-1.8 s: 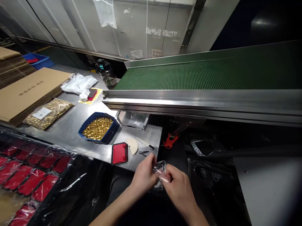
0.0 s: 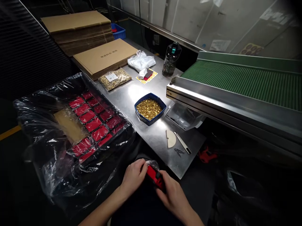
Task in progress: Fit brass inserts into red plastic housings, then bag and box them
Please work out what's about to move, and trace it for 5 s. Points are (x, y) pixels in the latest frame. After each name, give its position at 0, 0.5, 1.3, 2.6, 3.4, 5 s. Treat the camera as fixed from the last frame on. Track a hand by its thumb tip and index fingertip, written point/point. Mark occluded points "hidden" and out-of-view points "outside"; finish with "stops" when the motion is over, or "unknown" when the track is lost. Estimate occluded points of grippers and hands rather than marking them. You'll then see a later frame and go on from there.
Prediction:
clear plastic bag: (152, 168) (166, 168) (162, 183) (170, 188) (163, 182) (138, 162)
red plastic housing with black trim: (155, 176) (165, 169) (161, 181) (166, 188) (160, 188) (138, 156)
left hand: (147, 161)/(145, 171) (165, 181)/(169, 177) (164, 195)/(159, 161) (171, 213)/(167, 166) (158, 172)/(163, 178) (150, 166)/(142, 145)
right hand: (160, 189)/(156, 175) (161, 175)/(163, 168) (163, 193)/(163, 198) (175, 191)/(176, 198) (172, 183)/(172, 177) unknown

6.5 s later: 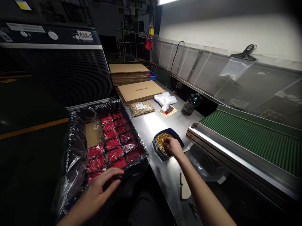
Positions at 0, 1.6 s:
left hand: (119, 180)/(123, 173) outside
right hand: (163, 142)/(164, 141) outside

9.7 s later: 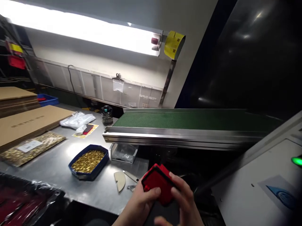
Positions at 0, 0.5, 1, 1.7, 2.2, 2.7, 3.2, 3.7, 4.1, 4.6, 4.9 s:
red plastic housing with black trim: (159, 184) (149, 194) (131, 203) (141, 203) outside outside outside outside outside stops
left hand: (158, 187)/(158, 167) (140, 198)/(152, 175) (121, 188)/(146, 192) (130, 205)/(131, 185) outside/(114, 207) outside/(111, 218) outside/(127, 212) outside/(129, 213) outside/(128, 214) outside/(128, 213) outside/(127, 214)

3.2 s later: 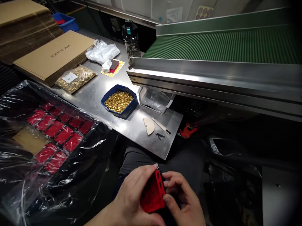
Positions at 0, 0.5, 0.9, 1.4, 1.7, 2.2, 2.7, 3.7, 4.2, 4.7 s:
red plastic housing with black trim: (153, 191) (156, 193) (155, 192) (154, 191) (154, 190) (153, 190) (154, 189) (155, 199) (146, 206) (127, 225)
metal nail clippers: (160, 136) (160, 136) (160, 136) (160, 136) (160, 136) (160, 136) (160, 136) (160, 136) (161, 136) (161, 143)
left hand: outside/(157, 168) outside/(159, 169) (166, 225)/(158, 168) outside/(157, 167) outside/(157, 167) outside/(156, 168) outside/(155, 166) (135, 167)/(152, 160) (122, 222)/(160, 180) (132, 216)/(165, 212)
right hand: (164, 197)/(167, 189) (168, 202)/(170, 198) (168, 200)/(170, 199) (167, 198)/(168, 198) (166, 198)/(167, 198) (166, 197)/(167, 199) (174, 199)/(170, 188) (165, 181)/(155, 179) (163, 143)/(163, 140) (159, 147)/(159, 145)

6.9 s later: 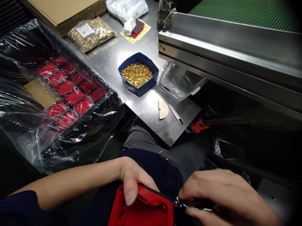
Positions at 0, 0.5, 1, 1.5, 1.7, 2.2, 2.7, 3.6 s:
red plastic housing with black trim: (142, 208) (141, 210) (142, 206) (142, 206) (142, 206) (140, 209) (139, 209) (147, 188)
metal nail clippers: (186, 205) (185, 203) (185, 195) (184, 195) (183, 194) (182, 200) outside (180, 138)
left hand: (112, 202)/outside (113, 197)/outside (110, 197)/outside (107, 201)/outside (107, 205)/outside (109, 197)/outside (108, 196)/outside (135, 172)/(172, 170)
right hand: (189, 213)/(182, 205) (191, 209)/(184, 204) (182, 209)/(181, 195) (181, 212)/(178, 196) (181, 211)/(179, 197) (181, 208)/(178, 201) outside (180, 141)/(181, 138)

